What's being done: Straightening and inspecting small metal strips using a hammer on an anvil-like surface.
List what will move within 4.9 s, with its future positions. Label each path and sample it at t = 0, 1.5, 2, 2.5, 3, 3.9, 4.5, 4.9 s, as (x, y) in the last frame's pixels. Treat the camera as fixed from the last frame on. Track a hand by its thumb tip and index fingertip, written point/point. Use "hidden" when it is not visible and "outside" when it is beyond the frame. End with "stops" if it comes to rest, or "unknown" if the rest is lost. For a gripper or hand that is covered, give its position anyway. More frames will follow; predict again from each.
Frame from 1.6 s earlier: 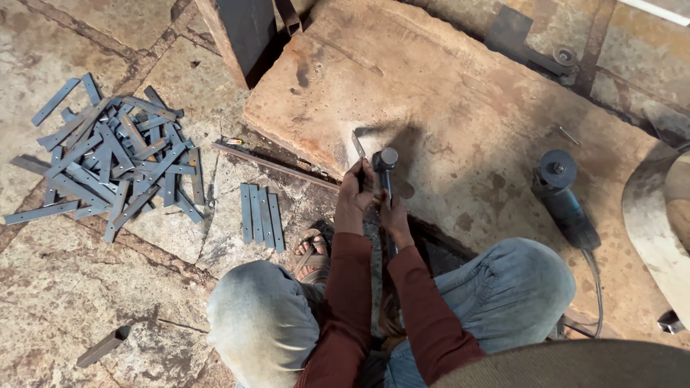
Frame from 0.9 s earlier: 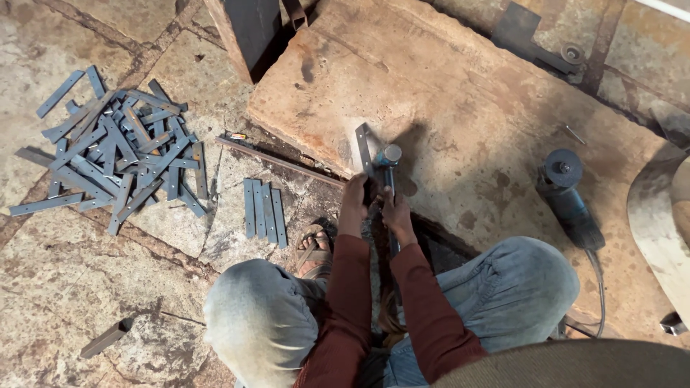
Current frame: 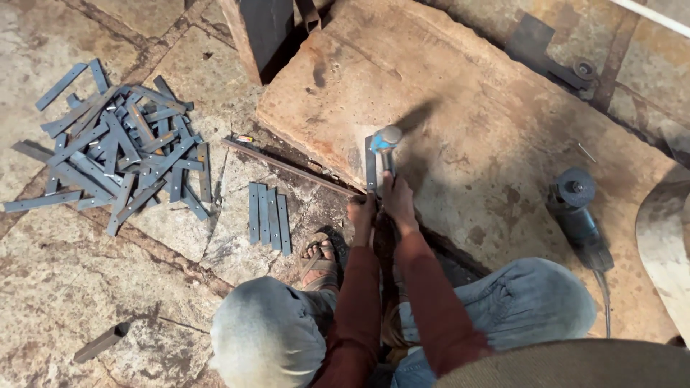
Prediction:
blue-headed hammer: (386, 153) (407, 179) (403, 180) (401, 180) stops
flat metal strip with holes: (371, 165) (371, 165) (373, 159) (379, 155) (376, 145) (376, 140) (370, 171) (344, 147)
left hand: (372, 193)/(369, 199) (367, 175)/(373, 176) (368, 164)/(371, 165) (371, 156)/(376, 156) (369, 148)/(374, 144) (369, 147)/(375, 143) (378, 175)/(377, 178) (342, 154)/(345, 154)
right hand: (392, 169)/(393, 180) (405, 192)/(396, 211) (402, 192)/(389, 205) (401, 193)/(390, 212) (393, 195)/(391, 204) stops

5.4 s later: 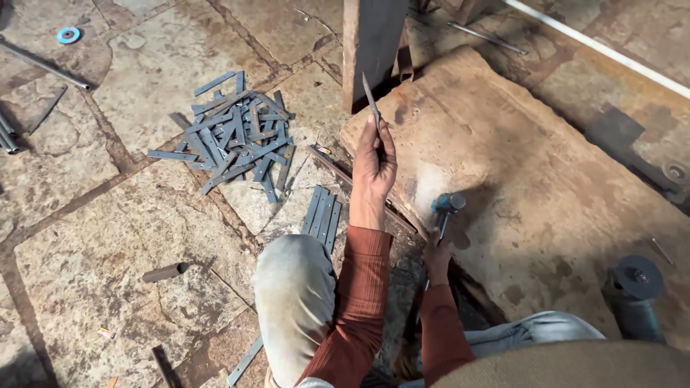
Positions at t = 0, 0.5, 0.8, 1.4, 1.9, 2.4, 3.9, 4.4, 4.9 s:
blue-headed hammer: (444, 216) (433, 208) (431, 206) (431, 203) stops
flat metal strip with holes: (371, 102) (352, 97) (349, 97) (364, 177) (215, 136) stops
flat metal strip with holes: (326, 219) (326, 219) (326, 219) (326, 219) (326, 219) (315, 212) (406, 174) (415, 159) (417, 157)
left hand: (368, 118)/(373, 120) (352, 119)/(358, 118) (349, 116)/(355, 115) (379, 191)/(373, 196) (354, 208)/(345, 211) (327, 225)/(317, 225) (403, 181)/(407, 182) (411, 167)/(416, 167) (415, 172)/(416, 174)

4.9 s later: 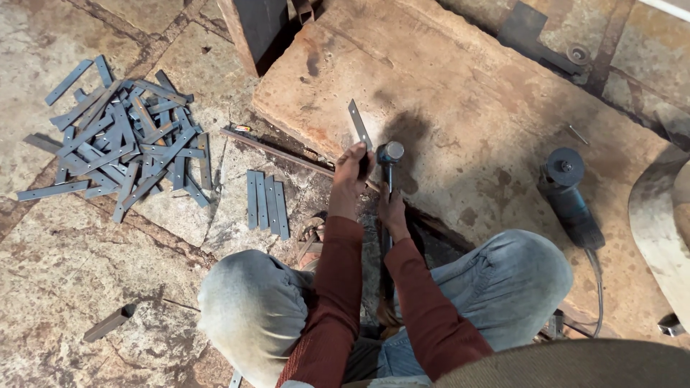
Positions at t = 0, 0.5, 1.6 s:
blue-headed hammer: (388, 168) (392, 170) (400, 133)
flat metal strip with holes: (360, 128) (364, 153) (375, 156)
left hand: (361, 146)/(363, 146) (364, 176)/(363, 179) (375, 178)/(370, 184)
right hand: (383, 184)/(388, 193) (387, 183)/(387, 196) (396, 151)/(397, 167)

